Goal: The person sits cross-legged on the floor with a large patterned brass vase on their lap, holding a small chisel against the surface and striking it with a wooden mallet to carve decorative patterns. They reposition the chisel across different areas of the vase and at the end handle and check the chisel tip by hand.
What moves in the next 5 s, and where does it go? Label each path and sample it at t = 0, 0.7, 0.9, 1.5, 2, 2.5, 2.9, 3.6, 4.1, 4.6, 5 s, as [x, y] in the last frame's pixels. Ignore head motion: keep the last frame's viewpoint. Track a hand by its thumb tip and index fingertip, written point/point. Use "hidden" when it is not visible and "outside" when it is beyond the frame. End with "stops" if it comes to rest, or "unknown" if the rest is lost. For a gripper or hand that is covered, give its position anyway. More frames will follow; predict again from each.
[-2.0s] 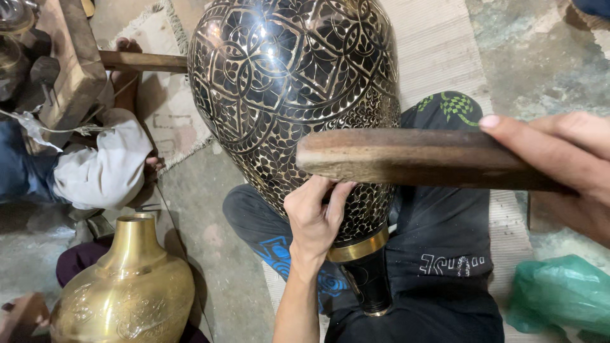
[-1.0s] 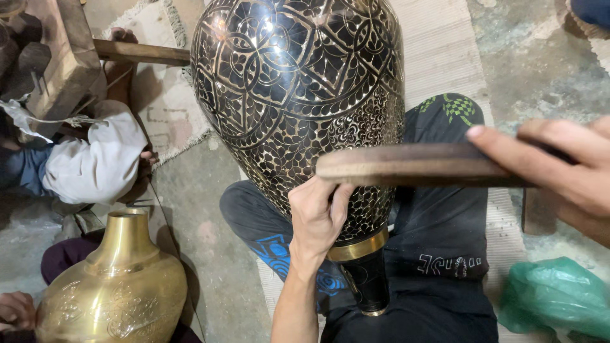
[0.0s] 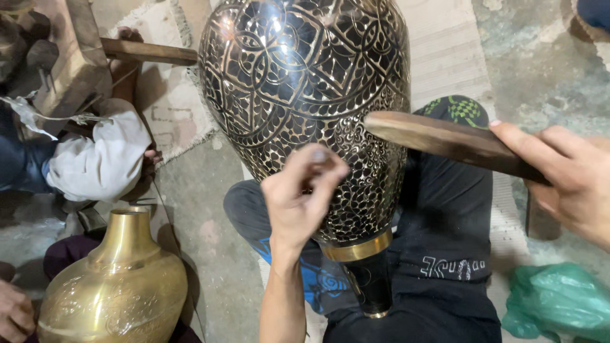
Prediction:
flat wooden mallet: [457, 145] [457, 162] [453, 159] [452, 162] [453, 163] [471, 137] [473, 143] [455, 147] [523, 141] [461, 158] [499, 157]
small orange-handled chisel: [318, 160] [337, 169] [342, 171] hidden hidden [354, 164] [354, 164] [349, 151] [364, 153] stops
left hand: [340, 166]/[328, 150] [359, 180]/[351, 174] [356, 174]/[346, 170] [362, 177]/[351, 173] [362, 177]/[358, 169] [360, 173]/[355, 158] [361, 174]/[356, 160] [361, 166]/[357, 139] [369, 172]/[373, 143] [373, 168]/[376, 141] [371, 171]/[374, 148]
right hand: [531, 180]/[501, 125] [532, 172]/[523, 129] [535, 184]/[487, 130] [536, 179]/[508, 134] [541, 186]/[504, 134] [534, 182]/[520, 121] [531, 182]/[519, 127] [487, 201]/[489, 145] [507, 183]/[551, 121] [518, 207]/[506, 157] [531, 208]/[540, 143]

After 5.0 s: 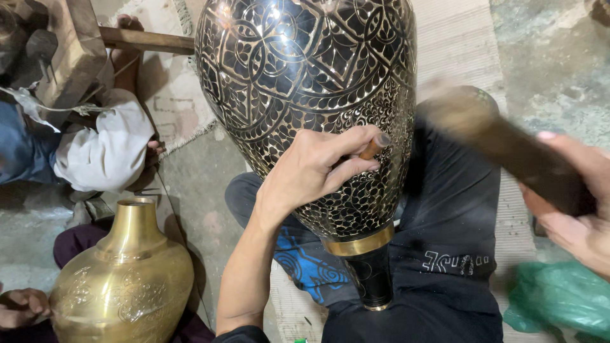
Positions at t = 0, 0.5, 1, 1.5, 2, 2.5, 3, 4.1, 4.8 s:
flat wooden mallet: [508, 150] [481, 160] [501, 152] [524, 152] [487, 164] [466, 174] [479, 184] [505, 183] [551, 174]
small orange-handled chisel: [373, 148] [371, 150] [377, 145] [378, 145] [380, 149] [397, 144] [404, 150] [406, 144] [408, 146]
left hand: [375, 165]/[378, 142] [378, 164]/[381, 135] [377, 163]/[384, 132] [376, 163]/[386, 132] [377, 166]/[390, 129] [387, 167]/[418, 131] [392, 167]/[417, 140] [395, 156]/[423, 126] [388, 157]/[424, 129]
right hand: [539, 203]/[552, 135] [545, 203]/[538, 146] [547, 211]/[551, 151] [539, 187]/[556, 128] [544, 213]/[531, 158] [482, 224]/[492, 180] [497, 241]/[507, 196] [511, 222]/[534, 184] [502, 223]/[544, 197]

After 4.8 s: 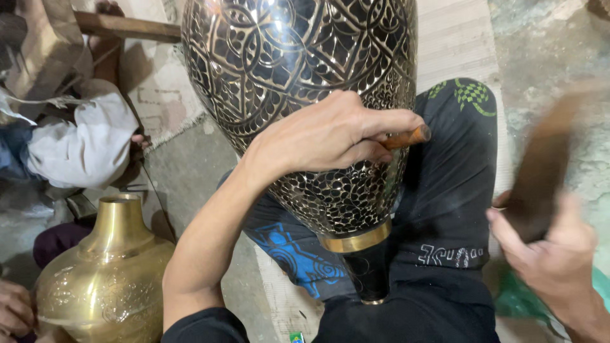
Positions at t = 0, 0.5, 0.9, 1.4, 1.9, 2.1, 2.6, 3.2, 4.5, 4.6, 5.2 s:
flat wooden mallet: [543, 167] [478, 177] [460, 168] [470, 173] [503, 163] [498, 167] [561, 161] [547, 164] [563, 183] [471, 167] [453, 140]
small orange-handled chisel: [404, 140] [402, 140] [402, 128] [404, 138] [405, 133] [404, 135] [408, 131] [411, 130] [411, 131] [407, 134] [337, 128]
left hand: [384, 151]/[421, 122] [389, 156]/[421, 124] [389, 151]/[421, 116] [390, 156]/[416, 128] [395, 157]/[428, 120] [390, 155]/[420, 122] [393, 152]/[425, 117] [395, 151]/[424, 118] [394, 150]/[427, 117] [388, 149]/[417, 121] [357, 134]/[342, 118]
right hand: [495, 216]/[536, 190] [488, 223]/[506, 183] [471, 217]/[483, 177] [482, 232]/[496, 186] [481, 205]/[517, 168] [487, 210]/[524, 179] [494, 197]/[538, 181] [482, 210]/[513, 175] [483, 201]/[505, 195] [474, 219]/[495, 185] [472, 196]/[480, 141]

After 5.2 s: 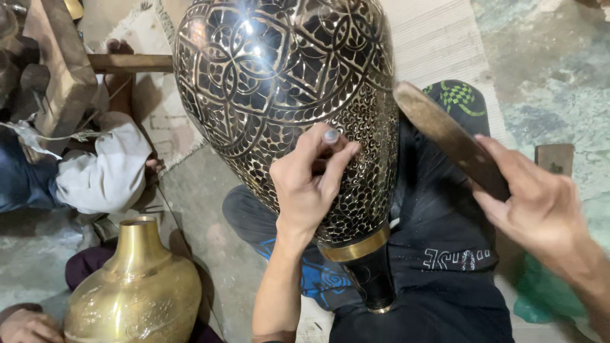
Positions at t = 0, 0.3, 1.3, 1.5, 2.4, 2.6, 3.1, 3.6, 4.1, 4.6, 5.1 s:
flat wooden mallet: [453, 140] [448, 131] [440, 131] [450, 126] [451, 106] [451, 104] [447, 111] [411, 136] [431, 122] [436, 153] [475, 162]
small orange-handled chisel: [331, 140] [322, 139] hidden hidden [337, 136] [338, 135] [312, 156] [312, 153] [311, 151] [377, 137] [376, 140]
left hand: [351, 144]/[334, 130] [342, 145]/[326, 129] [345, 146]/[333, 132] [345, 147]/[335, 130] [350, 143]/[338, 134] [350, 145]/[338, 139] [333, 147]/[312, 144] [326, 159]/[318, 164] [329, 152]/[320, 143] [377, 160]/[388, 114] [375, 162]/[387, 123]
right hand: [478, 195]/[479, 139] [504, 166]/[486, 111] [539, 138]/[491, 90] [540, 131]/[500, 83] [531, 134]/[511, 81] [531, 136]/[503, 80] [538, 121]/[482, 79] [506, 121]/[447, 93] [499, 124]/[459, 79] [461, 202]/[462, 144] [512, 209]/[512, 156]

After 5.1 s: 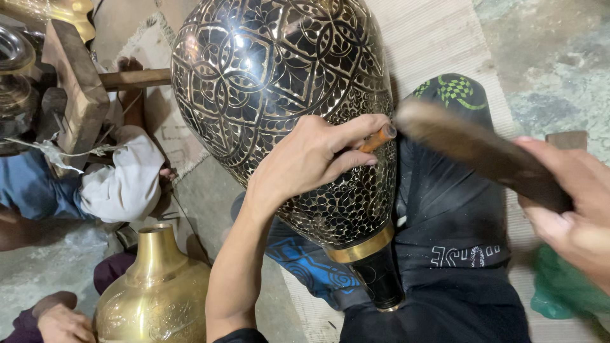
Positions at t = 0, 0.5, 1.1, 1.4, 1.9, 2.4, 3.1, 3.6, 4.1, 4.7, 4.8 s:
flat wooden mallet: [484, 154] [488, 157] [476, 157] [531, 134] [489, 149] [444, 149] [456, 156] [457, 142] [456, 148] [462, 131] [453, 144]
small orange-handled chisel: [376, 140] [382, 139] [380, 139] [383, 136] [381, 131] [340, 167] [342, 163] [343, 161] [345, 159] stops
left hand: [377, 162]/[387, 122] [381, 160]/[393, 119] [385, 160]/[397, 116] [385, 159]/[396, 113] [382, 153]/[391, 109] [356, 167]/[342, 165] [348, 169]/[342, 156] [357, 164]/[347, 160] [358, 166]/[351, 157] [357, 163]/[350, 160] [358, 166]/[352, 162]
right hand: [526, 201]/[523, 147] [517, 203]/[519, 152] [523, 184]/[523, 145] [570, 165]/[540, 169] [535, 211]/[525, 154] [495, 196]/[477, 136] [542, 170]/[494, 123] [531, 160]/[506, 105] [532, 156]/[497, 110] [544, 166]/[502, 101] [547, 156]/[498, 106]

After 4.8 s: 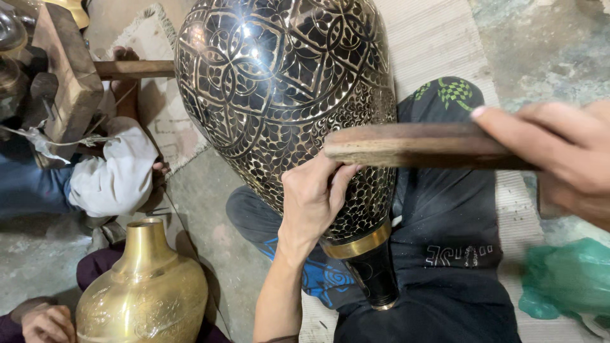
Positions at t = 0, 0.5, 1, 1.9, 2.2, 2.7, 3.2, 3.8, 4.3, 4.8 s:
flat wooden mallet: [448, 147] [448, 136] [447, 154] [484, 167] [482, 168] [527, 173] [480, 174] [486, 172] [571, 173] [445, 149]
small orange-handled chisel: [346, 155] [343, 155] [380, 154] [386, 154] [387, 154] [388, 155] [388, 154] [390, 147] [391, 151] [337, 157]
left hand: [356, 163]/[351, 159] [355, 160]/[347, 154] [376, 174]/[388, 143] [388, 174]/[397, 145] [383, 174]/[396, 145] [387, 176]/[403, 146] [387, 173]/[400, 142] [394, 167]/[404, 134] [388, 172]/[397, 140] [354, 156]/[341, 154]
right hand: [538, 160]/[493, 111] [538, 158]/[497, 111] [467, 202]/[471, 146] [507, 198]/[521, 151] [503, 211]/[504, 159] [502, 199]/[537, 160] [507, 213]/[517, 171] [515, 215]/[525, 182] [511, 210]/[511, 166] [492, 193]/[481, 136]

